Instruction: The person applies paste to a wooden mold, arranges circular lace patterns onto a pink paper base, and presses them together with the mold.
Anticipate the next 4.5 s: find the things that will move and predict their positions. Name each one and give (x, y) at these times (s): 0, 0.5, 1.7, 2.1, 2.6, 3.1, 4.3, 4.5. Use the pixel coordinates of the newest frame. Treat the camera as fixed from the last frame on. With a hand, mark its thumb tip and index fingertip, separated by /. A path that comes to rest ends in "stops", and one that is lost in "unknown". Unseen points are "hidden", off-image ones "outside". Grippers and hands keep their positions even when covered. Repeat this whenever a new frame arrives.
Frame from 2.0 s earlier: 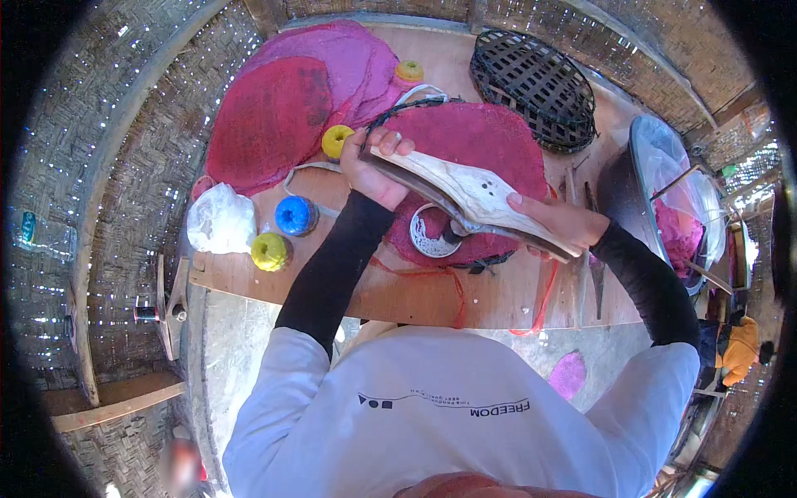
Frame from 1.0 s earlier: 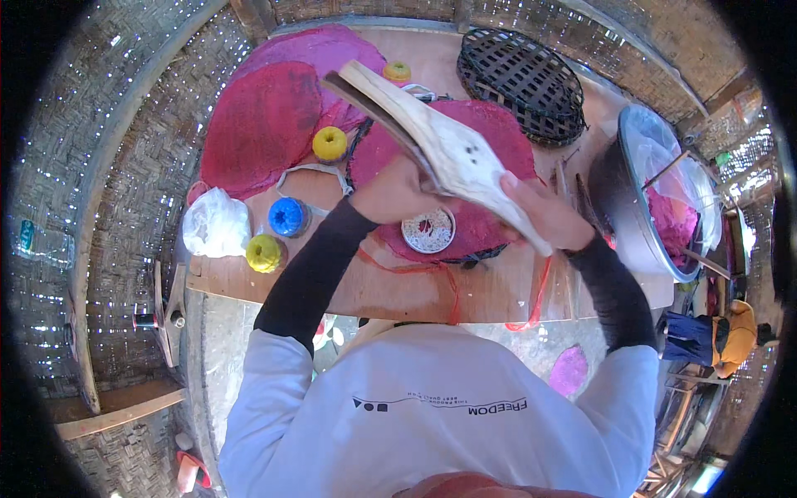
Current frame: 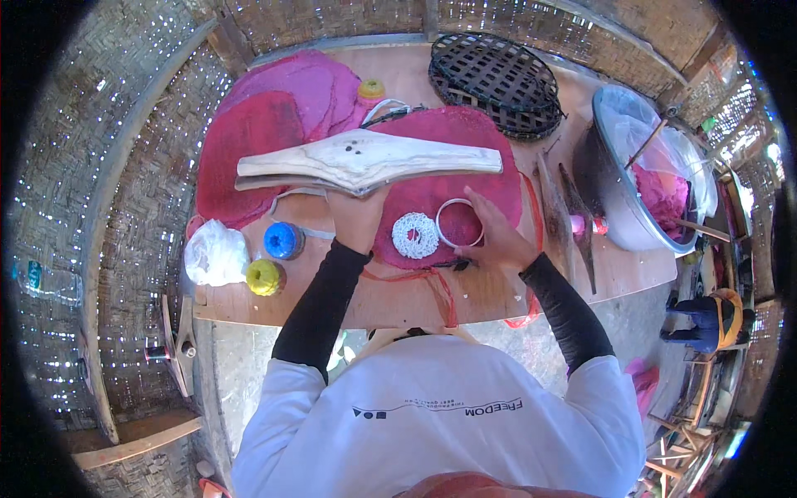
pale wooden press plunger: (361, 157) (488, 197) (457, 43) (549, 143) (608, 134) (506, 134) (426, 55) (419, 46)
press barrel with dark wooden handles: (355, 189) (431, 198) (306, 188) (541, 258) (619, 214) (506, 224) (480, 81) (470, 77)
wooden-handled paste knife: (646, 143) (646, 143) (646, 143) (659, 166) (655, 191) (636, 202) (645, 155) (621, 160)
left hand: (391, 181)/(370, 163) (455, 195)/(456, 173) (393, 111)/(340, 92) (536, 179)/(539, 177) (608, 162)/(622, 159) (506, 153)/(480, 151) (486, 90)/(471, 64) (476, 80)/(462, 52)
right hand: (463, 246)/(474, 186) (543, 57)/(513, 57) (584, 124)/(590, 110) (630, 181)/(633, 181) (650, 194)/(651, 197) (625, 204)/(620, 209) (638, 196)/(635, 171) (631, 186)/(627, 171)

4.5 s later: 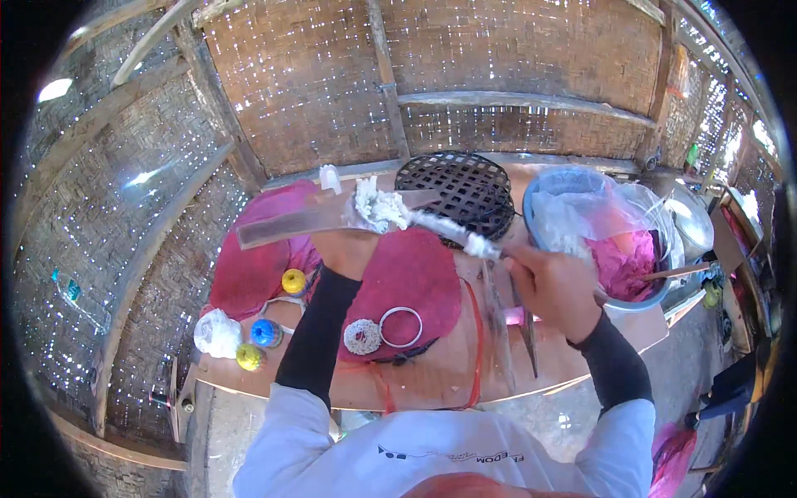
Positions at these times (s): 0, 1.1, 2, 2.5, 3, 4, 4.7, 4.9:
pale wooden press plunger: (333, 193) (347, 195) (346, 199) (377, 265) (471, 254) (459, 269) (426, 307) (438, 263)
press barrel with dark wooden handles: (374, 209) (390, 207) (391, 239) (275, 245) (293, 287) (377, 319) (402, 333) (403, 297)
wooden-handled paste knife: (486, 247) (459, 262) (480, 279) (618, 291) stops
left hand: (378, 210)/(365, 191) (400, 201)/(377, 184) (381, 219)/(358, 219) (299, 254)/(291, 224) (322, 295)/(309, 279) (397, 326)/(380, 302) (428, 352)/(418, 324) (325, 275)/(357, 232)
right hand: (519, 266)/(517, 253) (474, 282)/(477, 263) (497, 295)/(488, 286) (527, 257)/(524, 245) (465, 266)/(472, 243) (454, 294)/(462, 240) (458, 343)/(450, 318) (477, 277)/(452, 302)

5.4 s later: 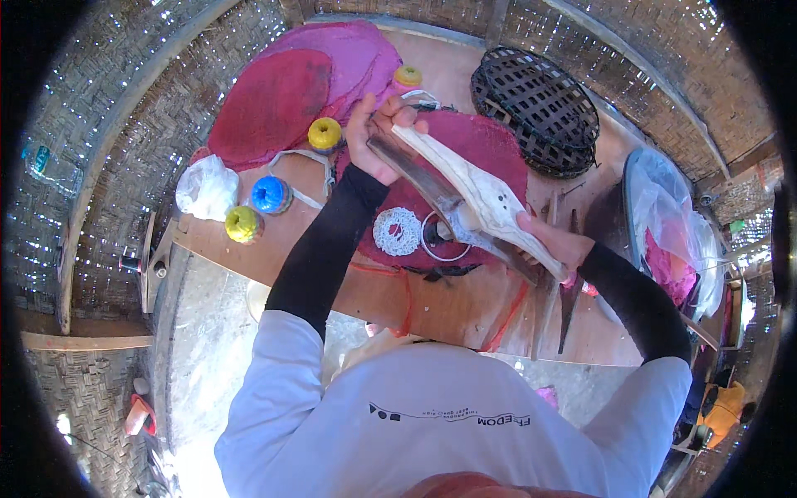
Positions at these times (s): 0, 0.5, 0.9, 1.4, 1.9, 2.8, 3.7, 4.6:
pale wooden press plunger: (488, 202) (494, 203) (469, 197) (521, 169) (439, 193) (298, 141) (405, 141) (417, 144)
press barrel with dark wooden handles: (458, 219) (471, 228) (448, 218) (487, 182) (394, 200) (286, 186) (382, 163) (400, 169)
white ring mold: (446, 235) (446, 235) (446, 235) (446, 235) (446, 235) (390, 180) (381, 181) (381, 181)
left hand: (366, 95)/(392, 108) (379, 120)/(395, 137) (349, 105)/(369, 112) (445, 164)/(460, 125) (423, 216)/(412, 164) (323, 178)/(301, 149) (282, 75)/(304, 84) (312, 100)/(321, 110)
right hand: (519, 214)/(502, 233) (527, 212)/(504, 226) (499, 212)/(495, 235) (555, 201)/(532, 227) (480, 218)/(479, 189) (390, 196)/(397, 151) (439, 136)/(422, 180) (451, 136)/(452, 168)

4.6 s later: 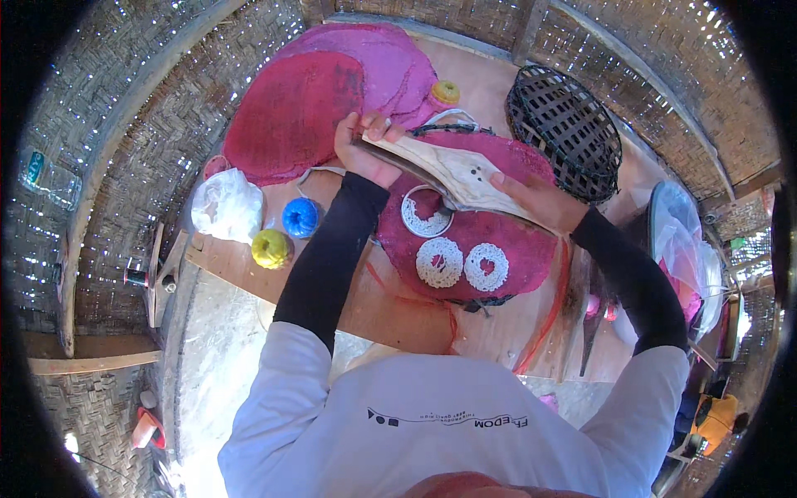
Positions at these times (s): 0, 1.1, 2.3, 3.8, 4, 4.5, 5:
pale wooden press plunger: (466, 174) (347, 117) (574, 264) (618, 197) (610, 205) (608, 195) (673, 199)
press barrel with dark wooden handles: (446, 199) (335, 155) (524, 246) (580, 263) (575, 274) (568, 256) (667, 267)
white ring mold: (427, 210) (427, 210) hidden (475, 219) stops
wooden-handled paste knife: (675, 350) (675, 350) (675, 350) (667, 329) (655, 320) (644, 307) (702, 302)
left hand: (351, 115)/(361, 128) (394, 156)/(373, 126) (533, 246)/(544, 230) (607, 218)/(595, 204) (600, 224)/(590, 215) (593, 216)/(584, 202) (669, 241)/(671, 232)
right hand: (503, 171)/(494, 198) (419, 220)/(426, 172) (653, 164)/(626, 157) (675, 337)/(677, 338) (662, 327)/(663, 327) (648, 316)/(645, 313) (707, 321)/(707, 312)

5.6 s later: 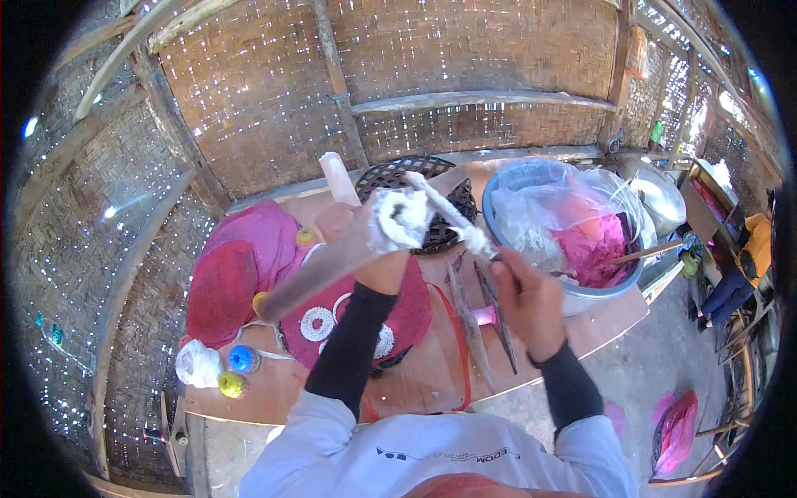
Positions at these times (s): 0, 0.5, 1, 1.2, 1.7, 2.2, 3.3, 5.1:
pale wooden press plunger: (345, 199) (356, 217) (356, 322) (410, 296) (372, 292) (365, 275) (364, 276) (304, 244)
press barrel with dark wooden handles: (396, 220) (317, 212) (268, 270) (265, 259) (314, 320) (331, 300) (346, 298) (294, 274)
wooden-handled paste knife: (479, 243) (582, 256) (597, 282) stops
left hand: (408, 215)/(390, 202) (339, 214)/(329, 202) (289, 287)/(289, 270) (288, 265)/(281, 257) (332, 333)/(323, 306) (349, 311)/(337, 282) (267, 244)/(282, 243) (319, 285)/(309, 259)
right hand: (506, 275)/(512, 258) (590, 261)/(592, 257) (414, 306)/(391, 311) (448, 273)/(397, 283) (362, 324)/(378, 241) (383, 324)/(391, 309) (399, 280)/(405, 305) (367, 270)/(361, 271)

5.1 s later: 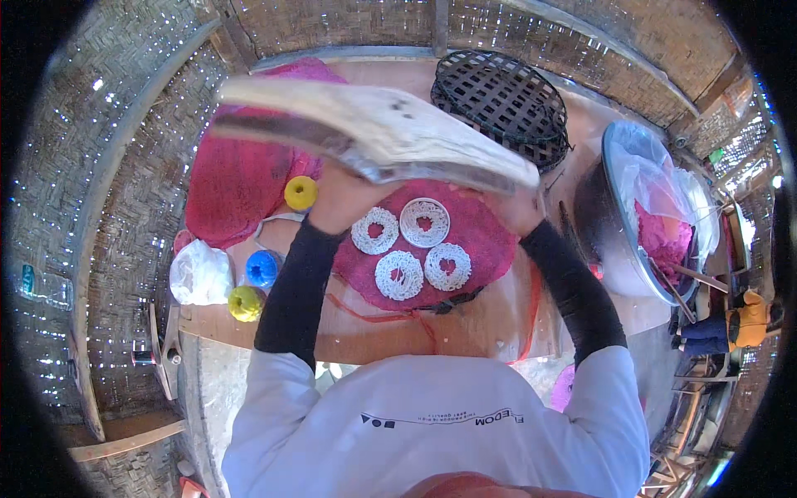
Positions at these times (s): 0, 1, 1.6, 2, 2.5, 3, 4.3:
pale wooden press plunger: (392, 124) (446, 209) (606, 256) (607, 253) (546, 234) (481, 269) (436, 276)
press barrel with dark wooden handles: (367, 164) (403, 228) (569, 238) (573, 243) (507, 247) (453, 303) (428, 304)
white ring mold: (425, 222) (483, 235) (441, 309) stops
dark pink round mesh mat: (423, 243) (423, 243) (426, 220) (434, 247) (454, 297) (437, 317) (437, 317)
left hand: (403, 188)/(392, 146) (430, 256)/(429, 209) (479, 279)/(474, 268) (455, 320)/(459, 304) (418, 322)/(411, 286) (293, 213)/(337, 225) (303, 236)/(314, 256)
right hand: (470, 180)/(449, 175) (497, 265)/(493, 225) (574, 310)/(569, 280) (586, 310)/(578, 280) (555, 296)/(542, 269) (517, 259)/(498, 285) (474, 294)/(500, 300)

